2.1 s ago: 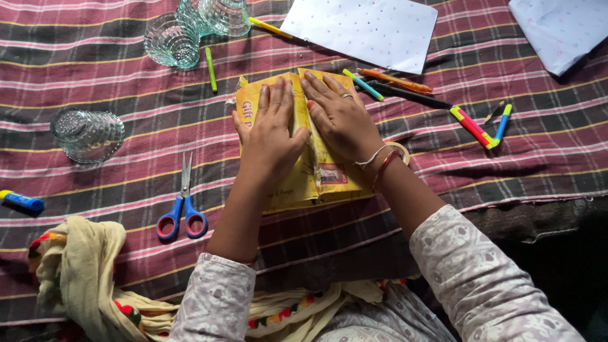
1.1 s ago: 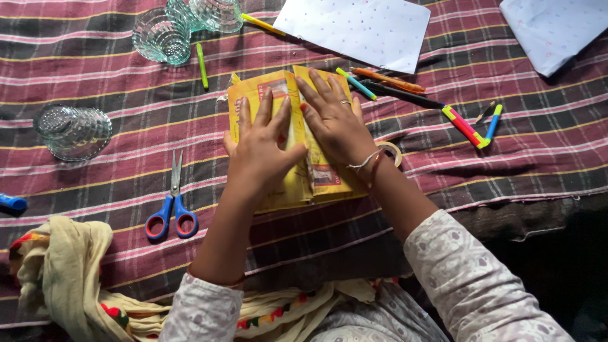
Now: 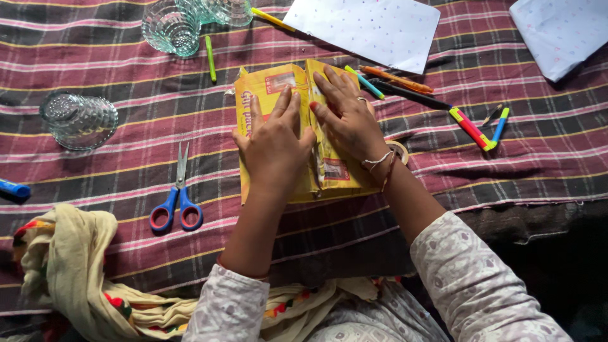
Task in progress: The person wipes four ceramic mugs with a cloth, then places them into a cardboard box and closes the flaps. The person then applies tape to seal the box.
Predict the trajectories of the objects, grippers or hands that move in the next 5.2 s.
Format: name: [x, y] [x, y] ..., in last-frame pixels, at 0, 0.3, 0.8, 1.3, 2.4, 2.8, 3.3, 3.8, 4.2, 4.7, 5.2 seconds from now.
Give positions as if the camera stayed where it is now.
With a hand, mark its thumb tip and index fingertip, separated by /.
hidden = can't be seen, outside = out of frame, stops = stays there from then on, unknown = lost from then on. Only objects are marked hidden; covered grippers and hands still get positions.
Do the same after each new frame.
left hand: [313, 132]/[296, 94] [309, 131]/[288, 88] [308, 126]/[286, 85] [308, 123]/[292, 85] [303, 127]/[299, 98] [308, 127]/[300, 92] [311, 123]/[305, 93] [306, 122]/[299, 88] [300, 121]/[297, 80] [298, 125]/[273, 87] [299, 125]/[278, 91]
right hand: [316, 109]/[316, 75] [315, 109]/[318, 74] [316, 109]/[317, 74] [314, 109]/[315, 74] [310, 113]/[311, 77] [318, 117]/[324, 73] [321, 114]/[325, 73] [318, 119]/[320, 79] [312, 130]/[308, 85] [309, 126]/[311, 90] [308, 129]/[310, 95]

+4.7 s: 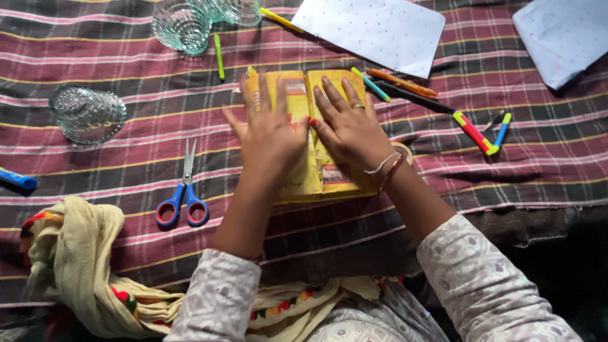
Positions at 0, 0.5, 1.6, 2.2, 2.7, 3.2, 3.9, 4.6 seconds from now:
left hand: [303, 125]/[278, 86] [303, 125]/[283, 90] [298, 130]/[298, 102] [298, 164]/[294, 124] [303, 170]/[296, 123] [308, 167]/[302, 119] [314, 160]/[315, 149] [297, 160]/[299, 153]
right hand: [313, 126]/[316, 90] [313, 129]/[314, 95] [308, 181]/[321, 121] [327, 153]/[318, 125] [325, 154]/[315, 128] [321, 156]/[303, 132] stops

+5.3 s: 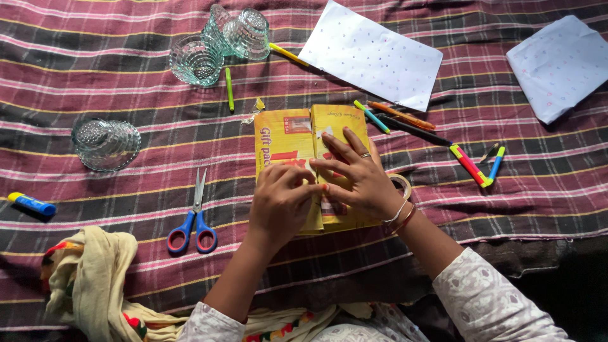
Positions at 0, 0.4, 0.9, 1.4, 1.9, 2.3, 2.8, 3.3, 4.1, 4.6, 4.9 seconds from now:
roll of yellowish tape: [396, 187] [396, 187] [396, 187] [396, 187] [396, 187] [403, 186] [410, 184] [338, 140] [333, 148] stops
left hand: [314, 195]/[320, 189] [310, 191]/[306, 194] [312, 198]/[317, 188] [309, 189]/[308, 186] [323, 196]/[322, 179] [329, 203]/[325, 186] [330, 203]/[325, 186] [328, 190]/[319, 182] [312, 153]/[313, 136] [309, 155]/[314, 143] [315, 154]/[318, 147]
right hand: [323, 190]/[312, 163] [325, 190]/[312, 164] [325, 188]/[312, 162] [324, 187]/[315, 164] [322, 185]/[316, 165] [378, 167]/[370, 149] [420, 180]/[421, 167] [338, 130]/[331, 117] [336, 141]/[323, 121] [338, 142]/[323, 130] [339, 141]/[324, 134]

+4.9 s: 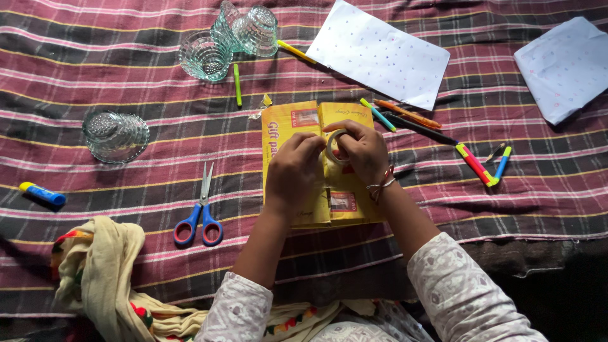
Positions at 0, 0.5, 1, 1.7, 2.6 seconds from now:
roll of yellowish tape: [340, 146] [342, 149] [345, 153] [338, 156] [336, 133]
left hand: [320, 149]/[322, 141] [324, 147]/[320, 141] [319, 147]/[324, 137] [315, 150]/[317, 143] [310, 143]/[310, 135]
right hand: [344, 136]/[329, 129] [342, 139]/[329, 137] [345, 143]/[332, 142] [339, 145]/[326, 146] [344, 123]/[341, 119]

